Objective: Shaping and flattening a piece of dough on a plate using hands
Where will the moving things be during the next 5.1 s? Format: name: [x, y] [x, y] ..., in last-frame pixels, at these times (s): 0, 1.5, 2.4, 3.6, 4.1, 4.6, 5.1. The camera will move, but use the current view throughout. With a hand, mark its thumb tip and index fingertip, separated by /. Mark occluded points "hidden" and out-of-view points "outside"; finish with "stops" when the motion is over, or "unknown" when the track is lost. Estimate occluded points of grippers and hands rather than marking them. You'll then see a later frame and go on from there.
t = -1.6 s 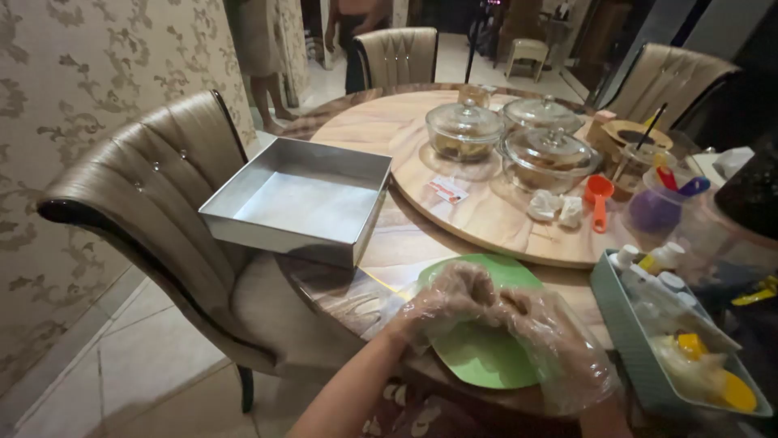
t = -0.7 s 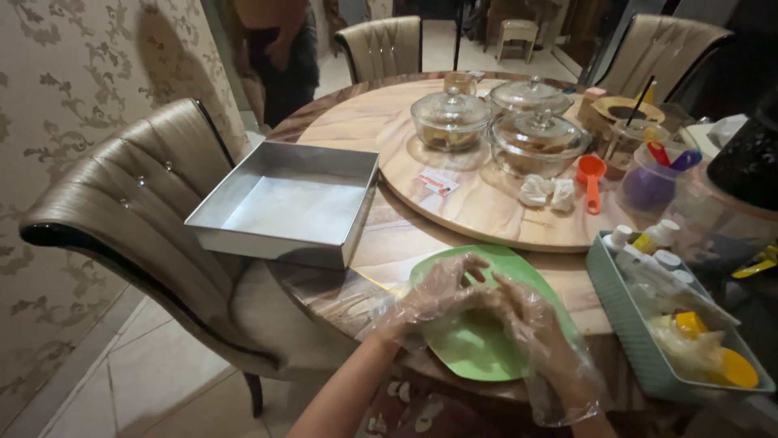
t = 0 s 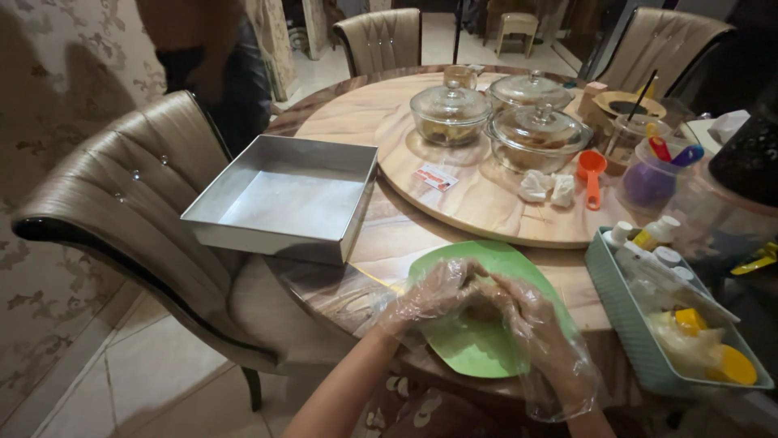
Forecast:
brown dough: [481, 296] [476, 296] [499, 291] [491, 290] [511, 298] [513, 294] [503, 299]
left hand: [488, 283]/[485, 274] [475, 287]/[468, 285] [482, 300]/[489, 288] [500, 313]/[484, 305] [510, 309]/[502, 298] [497, 292]/[500, 291] [497, 328]/[504, 303]
right hand: [495, 294]/[490, 272] [486, 320]/[493, 307] [497, 304]/[494, 279] [502, 295]/[505, 291] [511, 307]/[515, 290] [513, 309]/[515, 274] [493, 323]/[501, 293]

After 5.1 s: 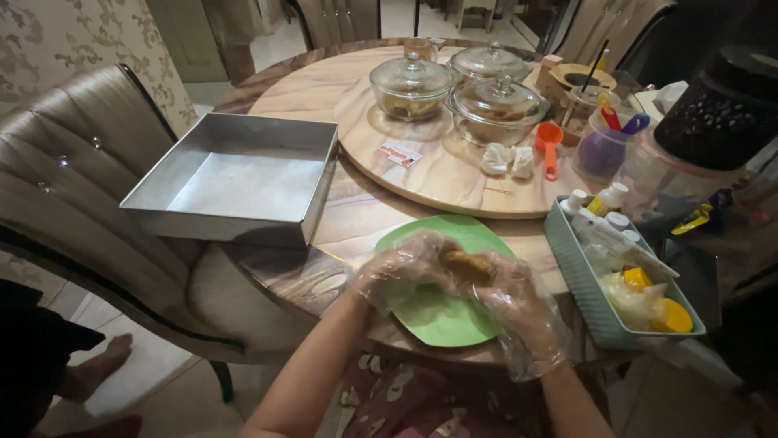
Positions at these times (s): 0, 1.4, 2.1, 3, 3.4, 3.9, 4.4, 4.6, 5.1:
brown dough: [467, 266] [469, 273] [462, 275] [459, 269] [453, 272] [452, 271] [462, 277] [462, 275] [460, 270]
left hand: [461, 295]/[468, 270] [468, 285]/[485, 275] [469, 250]/[470, 251] [462, 266]/[467, 257] [441, 289]/[450, 252] [452, 275]/[463, 262] [444, 303]/[458, 248] [442, 293]/[453, 251] [454, 277]/[458, 271]
right hand: [458, 290]/[465, 262] [461, 247]/[450, 238] [471, 273]/[471, 249] [442, 299]/[466, 246] [464, 303]/[463, 257] [466, 285]/[460, 259] [476, 302]/[454, 269] [497, 321]/[475, 292] [494, 273]/[474, 265]

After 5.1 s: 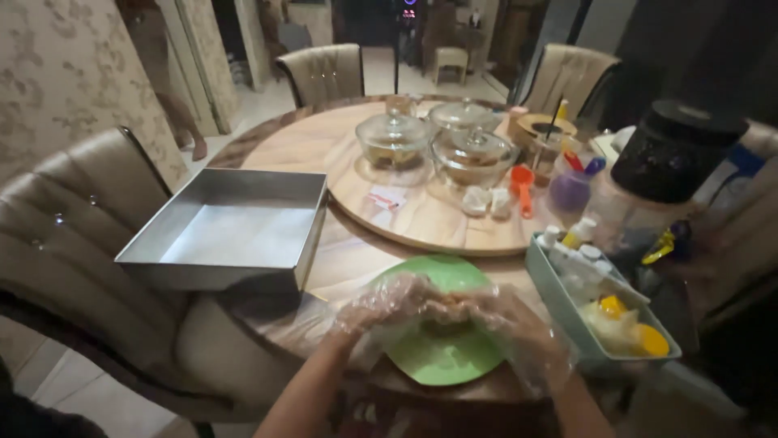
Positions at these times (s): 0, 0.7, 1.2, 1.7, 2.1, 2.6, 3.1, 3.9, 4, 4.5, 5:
brown dough: [447, 309] [446, 317] [437, 308] [434, 319] [429, 312] [437, 315] [437, 313] [439, 300] [440, 296] [434, 311] [436, 309]
left hand: [442, 316]/[447, 310] [456, 318]/[439, 318] [415, 317]/[420, 309] [422, 298]/[424, 253] [422, 285]/[427, 257] [419, 290]/[420, 264] [422, 295]/[430, 276] [436, 307]/[441, 280] [439, 306]/[447, 282] [427, 327]/[438, 298] [429, 321]/[436, 296]
right hand: [478, 310]/[460, 304] [471, 332]/[466, 322] [436, 314]/[443, 308] [411, 344]/[422, 334] [405, 330]/[419, 312] [419, 321]/[428, 309] [455, 338]/[455, 321] [447, 323]/[439, 291] [451, 326]/[440, 290] [448, 325]/[442, 292] [443, 330]/[442, 294]

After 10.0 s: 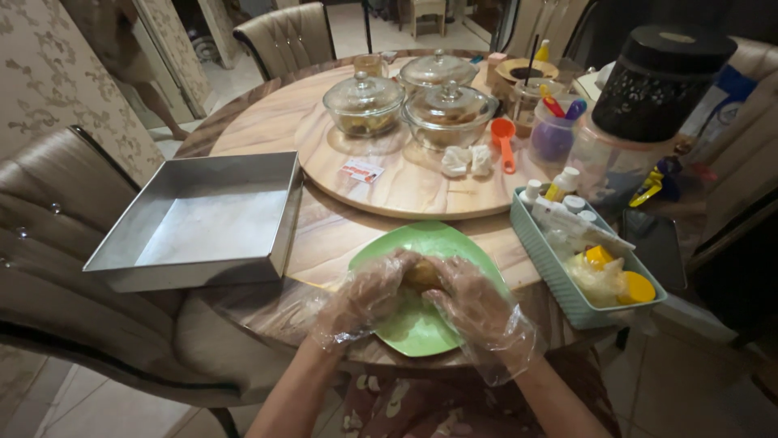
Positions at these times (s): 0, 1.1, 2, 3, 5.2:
brown dough: [421, 276] [402, 265] [423, 268] [428, 273] [417, 280]
left hand: [420, 275]/[427, 258] [401, 273]/[390, 263] [415, 302]/[420, 243] [423, 284]/[418, 265] [386, 265]/[380, 272]
right hand: [427, 293]/[426, 259] [423, 265]/[411, 259] [425, 289]/[409, 254] [447, 277]/[437, 253] [431, 264]/[414, 256]

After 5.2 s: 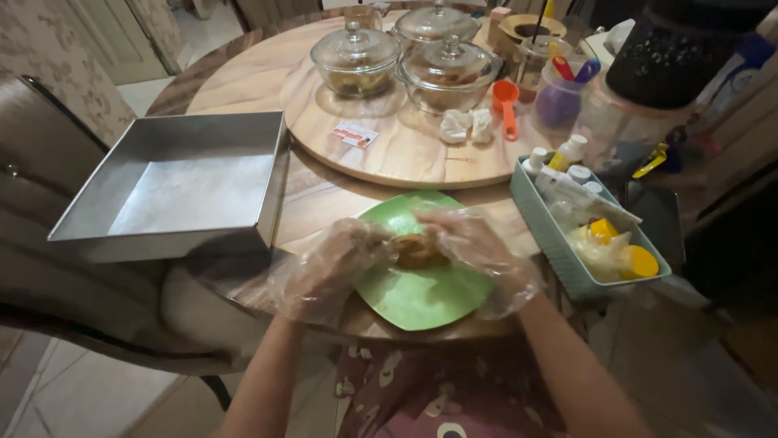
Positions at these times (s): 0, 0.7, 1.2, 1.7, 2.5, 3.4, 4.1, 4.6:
brown dough: [417, 251] [421, 239] [421, 241] [422, 247] [418, 245] [424, 238] [419, 230] [416, 233]
left hand: [385, 235]/[378, 242] [432, 256]/[417, 252] [411, 258]/[413, 235] [406, 233]/[401, 245] [384, 247]/[387, 242] [439, 262]/[435, 234] [424, 253]/[433, 235] [425, 260]/[419, 241]
right hand: [431, 234]/[413, 225] [430, 246]/[427, 232] [415, 228]/[441, 241] [421, 231]/[422, 231] [431, 231]/[427, 229] [430, 256]/[418, 230] [427, 244]/[421, 226] [434, 254]/[423, 226]

